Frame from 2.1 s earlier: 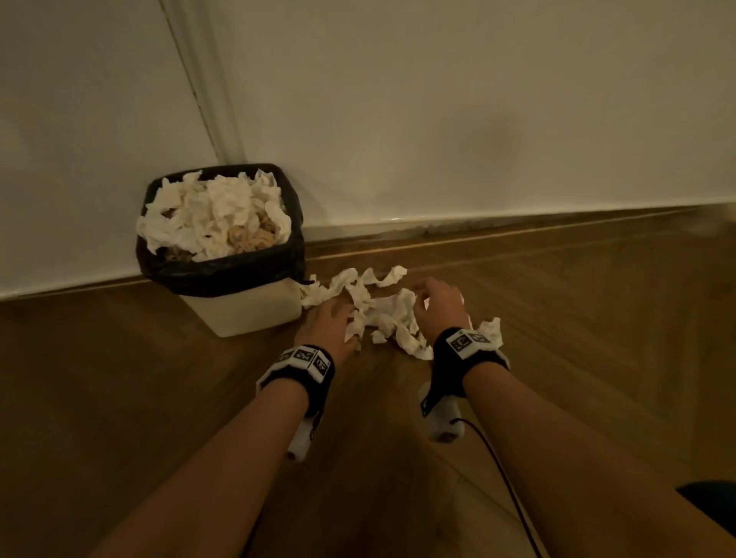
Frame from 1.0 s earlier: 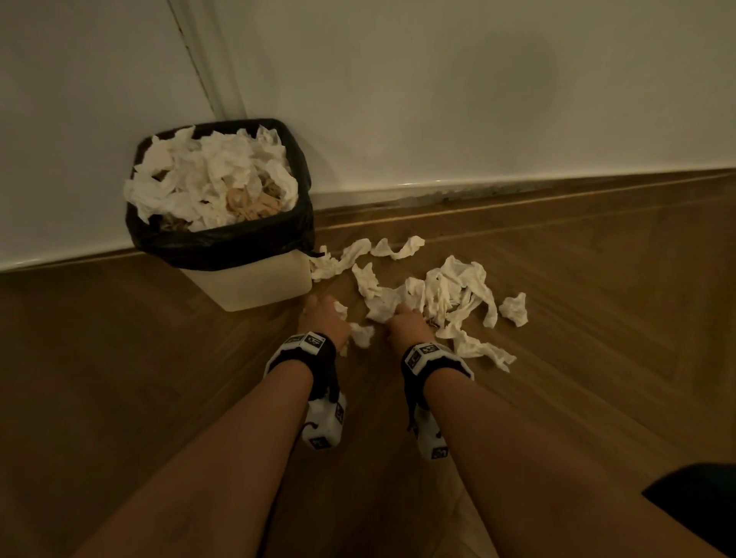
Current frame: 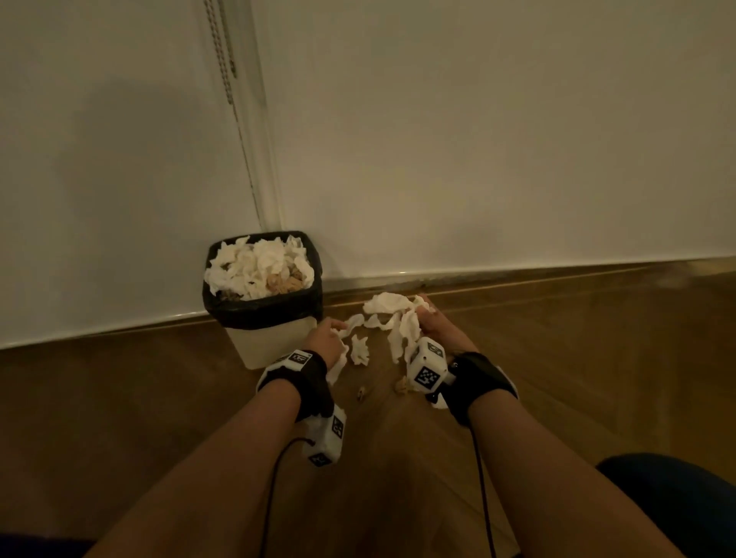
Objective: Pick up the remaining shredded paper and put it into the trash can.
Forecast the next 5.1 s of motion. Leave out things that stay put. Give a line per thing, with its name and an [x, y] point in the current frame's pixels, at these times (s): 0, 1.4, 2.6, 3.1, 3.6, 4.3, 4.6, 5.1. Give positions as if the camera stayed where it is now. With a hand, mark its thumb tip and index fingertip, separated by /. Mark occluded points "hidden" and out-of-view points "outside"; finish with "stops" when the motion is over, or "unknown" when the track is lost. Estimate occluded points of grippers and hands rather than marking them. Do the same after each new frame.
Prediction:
crumpled white paper shreds: [397, 315] [303, 242] hidden hidden hidden hidden hidden hidden
tiny brown paper scrap: [361, 394] [361, 394] [361, 394] [361, 394] [361, 394] [363, 384] [363, 380] [364, 374]
left hand: [335, 342]/[345, 329] [255, 211]/[237, 202] [250, 278]/[244, 274] [261, 299]/[257, 289] [257, 266]/[248, 269] [374, 371]/[369, 349] [364, 420]/[380, 361] [362, 379]/[360, 368]
right hand: [415, 307]/[415, 296] [311, 226]/[299, 211] [272, 278]/[278, 284] [266, 306]/[277, 287] [275, 275]/[287, 290] [374, 324]/[370, 315] [379, 342]/[371, 315] [370, 338]/[369, 317]

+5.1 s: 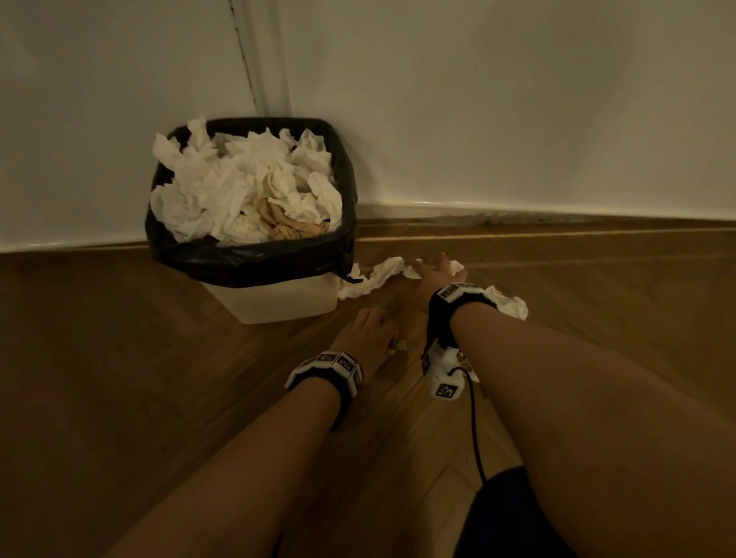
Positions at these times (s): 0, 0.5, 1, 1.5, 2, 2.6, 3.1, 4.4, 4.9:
short twisted white paper piece: [431, 270] [417, 268] [411, 272] [444, 274] hidden hidden hidden hidden hidden
left hand: [394, 349]/[393, 333] [397, 346]/[394, 335] [390, 338]/[387, 340] [403, 337]/[404, 335] [309, 178]/[331, 162] [218, 225]/[232, 202] [224, 213]/[235, 222] [385, 318]/[393, 294] [379, 325]/[367, 287]
right hand: [409, 293]/[410, 262] [407, 277]/[412, 262] [403, 278]/[410, 277] [433, 266]/[437, 262] [397, 177]/[368, 165] [280, 212]/[276, 197] [263, 197]/[274, 189] [414, 265]/[406, 262] [367, 294]/[361, 269]

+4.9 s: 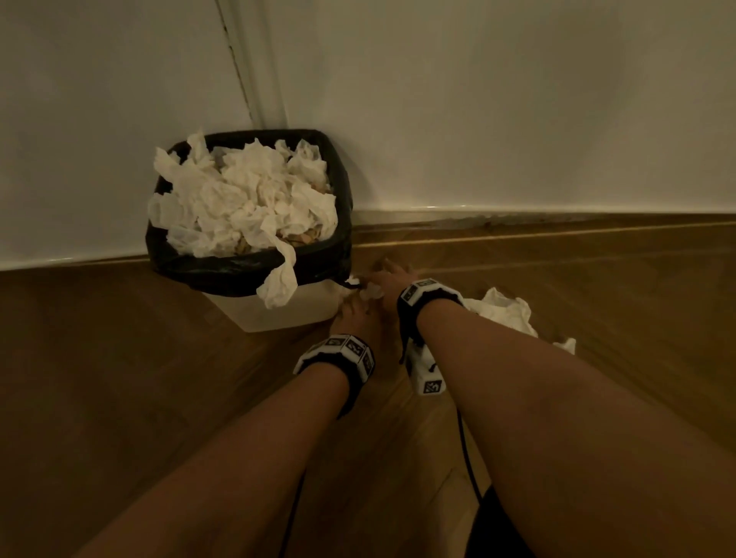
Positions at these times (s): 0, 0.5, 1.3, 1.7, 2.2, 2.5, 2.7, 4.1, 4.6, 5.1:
long twisted white paper strip: [366, 290] [381, 307] [398, 315] [331, 264] [241, 249] [236, 226] [243, 228] hidden hidden hidden
left hand: [382, 329]/[369, 292] [362, 329]/[364, 302] [365, 340]/[374, 337] [321, 291]/[316, 277] [243, 246]/[237, 221] [230, 222]/[230, 217] [242, 217]/[245, 216] [180, 196]/[197, 146] [470, 243]/[482, 232] [467, 397]/[486, 374]
right hand: [369, 299]/[363, 274] [404, 311]/[408, 300] [408, 233]/[411, 230] [338, 176]/[315, 153] [252, 221]/[243, 215] [255, 218]/[258, 196] [267, 226]/[259, 221] [352, 199]/[324, 181] [541, 204]/[514, 197] [524, 407]/[488, 362]

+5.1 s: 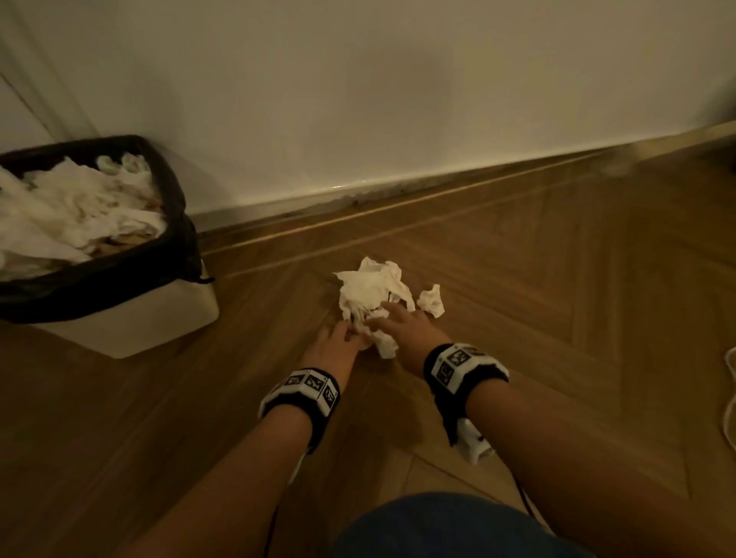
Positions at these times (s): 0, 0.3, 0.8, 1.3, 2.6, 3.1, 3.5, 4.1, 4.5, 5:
crumpled brown paper scrap: [354, 336] [345, 334] [329, 332] [288, 237] hidden hidden hidden hidden hidden hidden
crinkled white paper strip: [385, 344] [367, 341] [412, 328] [434, 238] [114, 230] hidden hidden hidden hidden hidden
left hand: [357, 359]/[370, 334] [341, 357]/[346, 343] [337, 343]/[339, 322] [276, 239]/[290, 227] [13, 255]/[36, 251] [44, 280]/[56, 275] [21, 233]/[30, 229] [285, 224]/[289, 218] [352, 275]/[363, 271] [355, 301]/[366, 278]
right hand: [401, 351]/[366, 322] [390, 368]/[368, 344] [416, 342]/[413, 319] [425, 240]/[429, 232] [108, 221]/[111, 216] [87, 260]/[127, 283] [100, 251]/[111, 254] [390, 204]/[381, 206] [426, 241]/[421, 241] [427, 301]/[425, 290]

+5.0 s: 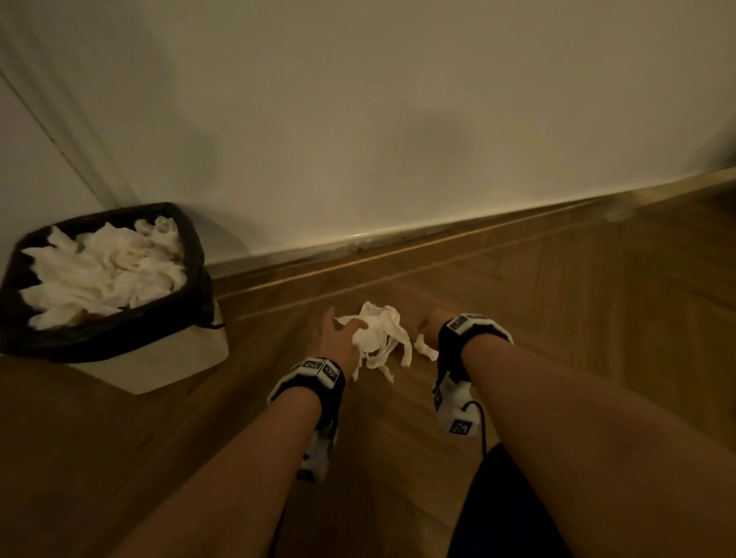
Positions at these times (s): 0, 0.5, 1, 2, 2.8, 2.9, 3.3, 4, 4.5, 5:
large clump of white paper shreds: [378, 334] [371, 346] [355, 350] [300, 318] [164, 243] [144, 237] [83, 250] [97, 274] hidden hidden
small white paper wad: [424, 347] [421, 342] [415, 320] [399, 266] [245, 219] [213, 222] [157, 227] hidden hidden hidden
left hand: [353, 344]/[363, 322] [356, 379]/[351, 363] [325, 353]/[327, 351] [297, 303]/[310, 301] [157, 245]/[155, 206] [131, 240]/[125, 206] [85, 255]/[79, 235] [135, 302]/[100, 267] [120, 307]/[125, 288] [126, 303]/[119, 292]
right hand: [422, 344]/[421, 333] [418, 361]/[422, 326] [424, 360]/[426, 339] [395, 263]/[400, 269] [249, 238]/[236, 213] [234, 237]/[216, 216] [161, 212]/[155, 241] [145, 282]/[144, 272] [123, 310]/[160, 314] [126, 324]/[164, 306]

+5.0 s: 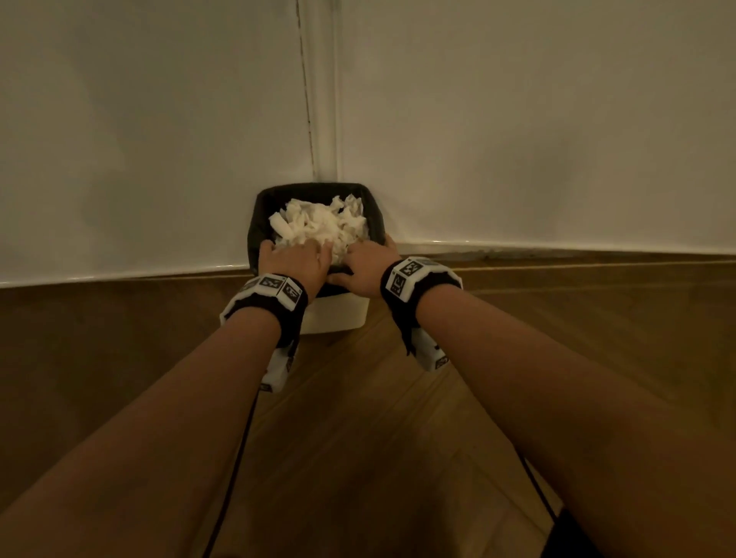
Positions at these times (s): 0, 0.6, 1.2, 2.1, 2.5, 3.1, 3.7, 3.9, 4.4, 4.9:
long narrow white paper strip: [510, 381] [510, 381] [510, 381] [456, 394] [406, 335] [320, 223] [333, 243] hidden hidden hidden
left hand: [327, 259]/[317, 249] [348, 329]/[338, 308] [375, 429]/[370, 384] [370, 429]/[369, 390] [347, 409]/[339, 381] [294, 375]/[289, 358] [286, 365]/[280, 344] [294, 376]/[286, 351] [293, 385]/[287, 365] [309, 389]/[303, 388]
right hand: [325, 275]/[344, 268] [416, 289]/[416, 274] [478, 368]/[492, 353] [451, 380]/[454, 388] [412, 306]/[401, 316] [313, 190]/[324, 218] [338, 228]/[346, 218] [312, 244]/[331, 243] [286, 261]/[312, 230] [332, 273]/[335, 268]

